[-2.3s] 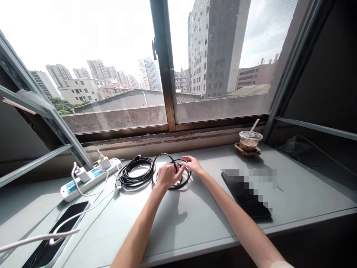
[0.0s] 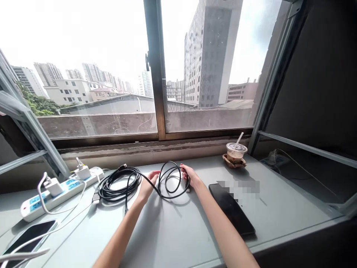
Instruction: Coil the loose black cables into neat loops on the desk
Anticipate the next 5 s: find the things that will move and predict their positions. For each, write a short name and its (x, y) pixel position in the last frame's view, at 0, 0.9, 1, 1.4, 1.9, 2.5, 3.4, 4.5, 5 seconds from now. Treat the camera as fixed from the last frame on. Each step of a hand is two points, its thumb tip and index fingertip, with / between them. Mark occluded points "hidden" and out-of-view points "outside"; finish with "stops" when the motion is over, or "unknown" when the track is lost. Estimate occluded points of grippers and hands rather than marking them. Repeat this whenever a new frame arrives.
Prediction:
black HDMI cable: (167, 182) (166, 164) (169, 165) (181, 171) (202, 170) (176, 149) (168, 173) (174, 170) (162, 151)
left hand: (159, 175)/(161, 173) (147, 171)/(154, 169) (148, 172)/(154, 169) (137, 189)/(151, 180) (173, 161)/(182, 161) (166, 133)/(174, 153) (156, 143)/(165, 164) (161, 154)/(172, 127) (155, 139)/(137, 151)
right hand: (181, 163)/(179, 165) (189, 127)/(188, 127) (191, 126)/(190, 126) (229, 116)/(223, 111) (235, 117)/(228, 108) (185, 143)/(179, 147) (153, 162)/(162, 141) (168, 166)/(164, 164) (173, 139)/(173, 135)

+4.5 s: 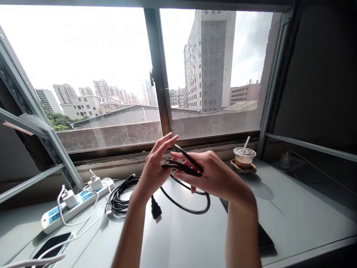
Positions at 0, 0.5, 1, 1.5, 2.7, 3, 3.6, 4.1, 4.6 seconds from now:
black HDMI cable: (183, 179) (170, 161) (166, 156) (164, 156) (174, 176) (176, 184) stops
black HDMI cable: (123, 194) (123, 194) (123, 194) (123, 194) (123, 194) (123, 194) (128, 192) (120, 174) (150, 166)
left hand: (170, 164)/(178, 137) (163, 149)/(148, 161) (145, 144)/(130, 167) (147, 138)/(149, 149) (167, 174)/(165, 168) (164, 169)/(158, 166) (150, 173)/(147, 175) (117, 156)/(114, 153) (151, 141)/(144, 136)
right hand: (178, 175)/(173, 174) (180, 148)/(180, 144) (172, 149)/(172, 156) (165, 143)/(160, 148) (175, 163)/(176, 166) (177, 171)/(179, 172) (173, 160)/(171, 159) (160, 168)/(159, 167) (147, 167)/(149, 167)

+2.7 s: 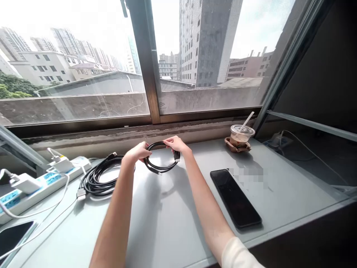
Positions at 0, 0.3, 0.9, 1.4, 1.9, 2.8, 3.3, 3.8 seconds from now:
black HDMI cable: (161, 156) (163, 164) stops
black HDMI cable: (103, 175) (103, 175) (89, 180) (10, 172) hidden hidden hidden hidden
left hand: (152, 154)/(150, 147) (149, 149)/(142, 145) (132, 152)/(129, 154) (69, 132)/(64, 127) (108, 104)/(100, 98) (120, 114)/(115, 89) (99, 111)/(102, 84) (72, 101)/(76, 92)
right hand: (162, 141)/(163, 144) (165, 150)/(167, 151) (159, 138)/(157, 137) (140, 149)/(140, 147) (101, 153)/(111, 152) (147, 114)/(160, 91) (178, 105)/(166, 101) (216, 70)/(185, 68)

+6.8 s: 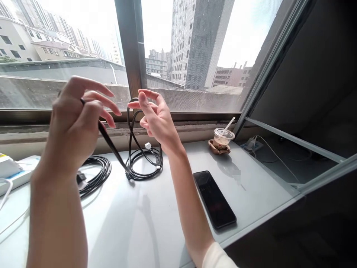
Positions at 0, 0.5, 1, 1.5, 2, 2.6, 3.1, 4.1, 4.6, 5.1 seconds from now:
black HDMI cable: (127, 141) (131, 140) (126, 122) (131, 118) (132, 98) (130, 124) (133, 121) (140, 119) (136, 141) (137, 129)
left hand: (108, 101)/(115, 97) (127, 113)/(127, 99) (110, 102)/(114, 120) (116, 108)/(119, 128) (149, 120)/(153, 139) (112, 103)/(106, 121) (112, 108)/(88, 123) (106, 87)/(122, 120) (133, 103)/(116, 132) (129, 104)/(109, 127)
right hand: (135, 96)/(136, 93) (137, 123)/(119, 108) (135, 96)/(122, 93) (148, 93)/(137, 97) (140, 82)/(133, 57) (143, 99)/(149, 83) (156, 90)/(151, 80) (152, 90)/(146, 87) (133, 102)/(127, 98) (153, 95)/(158, 95)

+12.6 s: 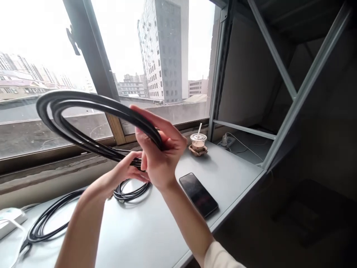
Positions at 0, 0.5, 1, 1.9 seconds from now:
black HDMI cable: (100, 127) (84, 140) (101, 156) (106, 165)
right hand: (136, 125)/(129, 108) (118, 129)/(121, 119) (112, 133)/(112, 126) (107, 139)/(107, 127)

